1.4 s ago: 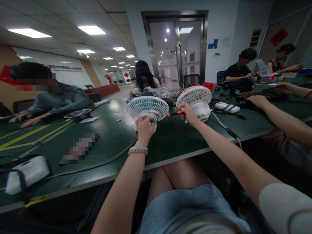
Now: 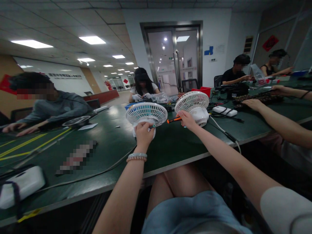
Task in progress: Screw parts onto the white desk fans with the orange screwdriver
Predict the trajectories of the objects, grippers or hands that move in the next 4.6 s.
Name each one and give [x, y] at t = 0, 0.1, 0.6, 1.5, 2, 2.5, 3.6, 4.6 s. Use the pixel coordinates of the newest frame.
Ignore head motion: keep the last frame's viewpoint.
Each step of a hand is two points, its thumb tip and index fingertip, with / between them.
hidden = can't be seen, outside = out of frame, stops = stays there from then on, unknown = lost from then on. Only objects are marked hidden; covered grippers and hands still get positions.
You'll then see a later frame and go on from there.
orange and black screwdriver: [174, 119] [174, 119] [173, 118] [173, 118] [174, 120] [173, 118] [173, 131] [174, 131]

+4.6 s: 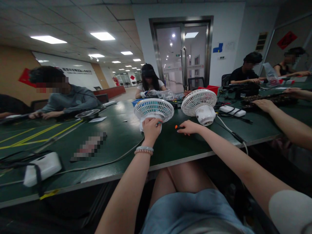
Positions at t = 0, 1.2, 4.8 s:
orange and black screwdriver: [179, 127] hidden [189, 130]
left hand: [160, 124]/[162, 123] [161, 124]/[162, 120] [153, 120]/[133, 116]
right hand: [178, 132]/[183, 133] [184, 131]/[179, 124] [162, 131]/[161, 122]

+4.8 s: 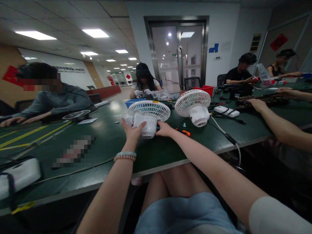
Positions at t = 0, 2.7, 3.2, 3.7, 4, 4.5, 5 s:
white desk fan with blue blades: [149, 117] [148, 117] [146, 116] [144, 117] stops
left hand: [145, 123]/[123, 118] [141, 123]/[127, 121] [135, 123]/[134, 125] unknown
right hand: [155, 134]/[154, 124] [157, 130]/[155, 126] [158, 133]/[158, 130] [158, 133]/[155, 131] [159, 122]/[155, 118] [169, 127]/[171, 122] unknown

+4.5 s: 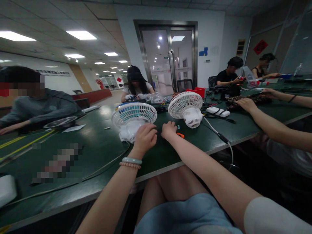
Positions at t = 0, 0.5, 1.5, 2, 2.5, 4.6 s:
left hand: [153, 134]/[156, 133] [162, 141]/[162, 141] [160, 135]/[161, 131] [160, 135]/[163, 131] [159, 130]/[163, 124] [191, 139]/[183, 123]

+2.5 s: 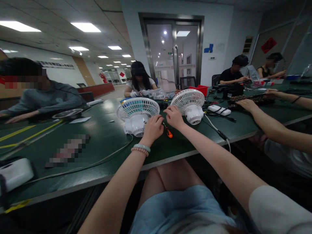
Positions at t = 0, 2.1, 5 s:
left hand: [161, 124]/[165, 118] [191, 134]/[184, 119] [180, 121]/[176, 118]
right hand: [169, 114]/[164, 112] [179, 141]/[170, 128] [195, 103]/[195, 104]

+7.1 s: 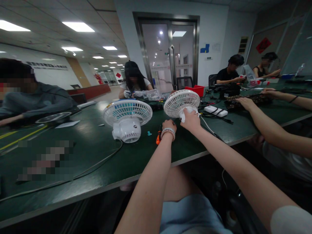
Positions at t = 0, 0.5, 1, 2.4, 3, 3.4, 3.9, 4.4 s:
left hand: [175, 125]/[173, 124] [177, 122]/[176, 121] [178, 121]/[178, 119] [178, 121]/[179, 118] [177, 120]/[176, 117] [179, 120]/[178, 118] stops
right hand: [182, 122]/[185, 110] [183, 121]/[185, 110] [190, 114]/[188, 113] [181, 119]/[179, 119] [191, 113]/[188, 108] [189, 114]/[186, 111] [184, 118]/[182, 117] [181, 121]/[180, 119]

